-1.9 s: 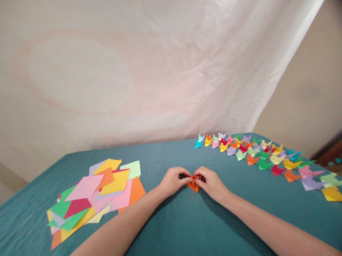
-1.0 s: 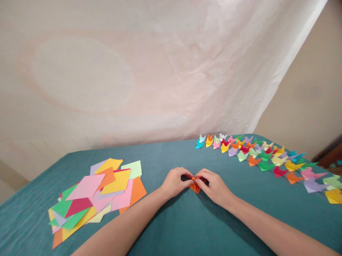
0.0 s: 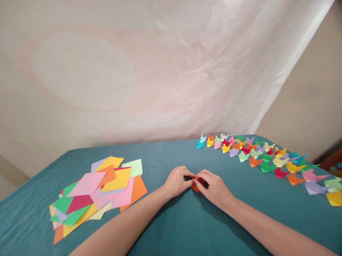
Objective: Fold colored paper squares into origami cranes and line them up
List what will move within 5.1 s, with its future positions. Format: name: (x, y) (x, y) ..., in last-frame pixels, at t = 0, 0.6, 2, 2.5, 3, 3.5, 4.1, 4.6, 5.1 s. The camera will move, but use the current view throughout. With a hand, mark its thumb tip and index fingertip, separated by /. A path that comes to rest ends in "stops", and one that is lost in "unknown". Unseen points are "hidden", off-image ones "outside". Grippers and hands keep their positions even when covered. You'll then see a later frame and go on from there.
left hand: (195, 181)/(198, 178) (194, 181)/(197, 180) (193, 181)/(189, 183) (191, 181)/(190, 183) (189, 182)/(196, 180) (187, 182)/(193, 181) stops

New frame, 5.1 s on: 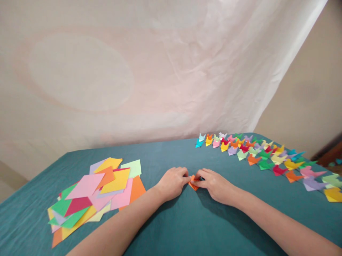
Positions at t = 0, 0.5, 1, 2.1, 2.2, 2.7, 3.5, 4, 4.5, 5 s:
folded orange origami paper: (194, 183) (195, 183) (195, 183) (195, 183) (195, 183) (196, 182) (195, 181) (194, 178) stops
left hand: (187, 182)/(192, 182) (187, 182)/(192, 182) (187, 182)/(192, 182) (189, 184)/(191, 183) (191, 185)/(192, 183) (193, 194)/(197, 190) (191, 184)/(196, 178) (192, 177)/(192, 178) (192, 180)/(193, 174) (190, 178)/(192, 180)
right hand: (201, 184)/(191, 186) (210, 188)/(192, 188) (214, 193)/(192, 191) (206, 184)/(193, 183) (207, 184)/(194, 184) (207, 183)/(195, 184) (195, 186)/(199, 179) (195, 180)/(198, 184) (201, 178)/(199, 180) (200, 180)/(198, 181)

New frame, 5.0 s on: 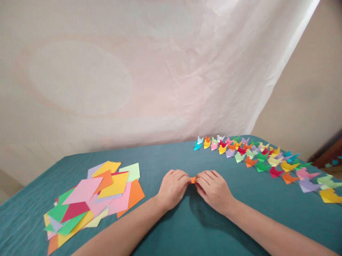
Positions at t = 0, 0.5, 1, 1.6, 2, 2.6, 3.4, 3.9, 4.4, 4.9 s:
left hand: (189, 181)/(191, 183) (195, 191)/(197, 182) (190, 186)/(192, 185) (193, 188)/(194, 184) (193, 188)/(194, 181) (193, 189)/(194, 182) (192, 188)/(195, 181) (193, 188)/(194, 179) (192, 187)/(195, 180) (188, 184)/(195, 179)
right hand: (198, 183)/(197, 185) (198, 184)/(198, 187) (197, 184)/(198, 187) (203, 184)/(197, 182) (204, 184)/(198, 182) (203, 184)/(197, 182) (203, 184)/(197, 183) (200, 188)/(194, 187) (198, 187)/(190, 183) (195, 188)/(189, 185)

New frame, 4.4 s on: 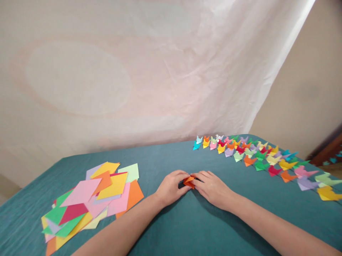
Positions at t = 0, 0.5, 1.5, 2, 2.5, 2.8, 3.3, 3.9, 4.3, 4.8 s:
left hand: (191, 187)/(194, 179) (187, 184)/(194, 179) (188, 181)/(193, 177) (187, 181)/(192, 177) (185, 180)/(191, 175) (185, 180)/(190, 173) (189, 178)/(191, 176) (189, 176)/(194, 177) (190, 175)/(196, 174) (195, 186)/(194, 173)
right hand: (197, 187)/(189, 183) (194, 188)/(188, 185) (195, 180)/(191, 174) (192, 181)/(190, 175) (191, 180)/(190, 175) (190, 179)/(189, 175) (190, 179)/(189, 176) (190, 177)/(188, 179) stops

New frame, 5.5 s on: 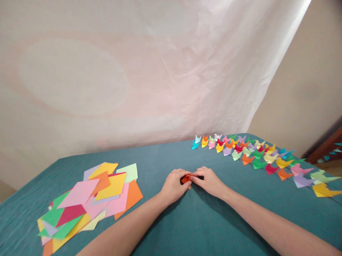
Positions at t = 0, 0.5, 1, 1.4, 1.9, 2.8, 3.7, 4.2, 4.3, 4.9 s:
left hand: (189, 182)/(194, 176) (190, 182)/(194, 176) (189, 182)/(194, 180) (189, 182)/(193, 183) (188, 183)/(194, 181) (192, 190)/(195, 181) (192, 188)/(193, 173) (189, 184)/(192, 174) stops
right hand: (191, 177)/(189, 180) (191, 179)/(189, 180) (192, 179)/(192, 182) (192, 179)/(194, 183) (197, 179)/(194, 181) (196, 186)/(193, 185) (192, 180)/(190, 180) stops

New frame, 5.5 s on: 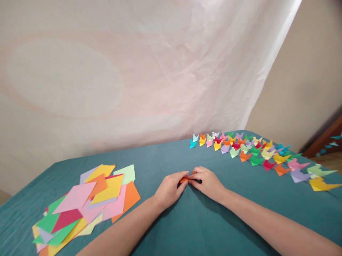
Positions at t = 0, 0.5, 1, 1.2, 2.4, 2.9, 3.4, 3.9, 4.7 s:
left hand: (187, 183)/(191, 175) (187, 181)/(191, 181) stops

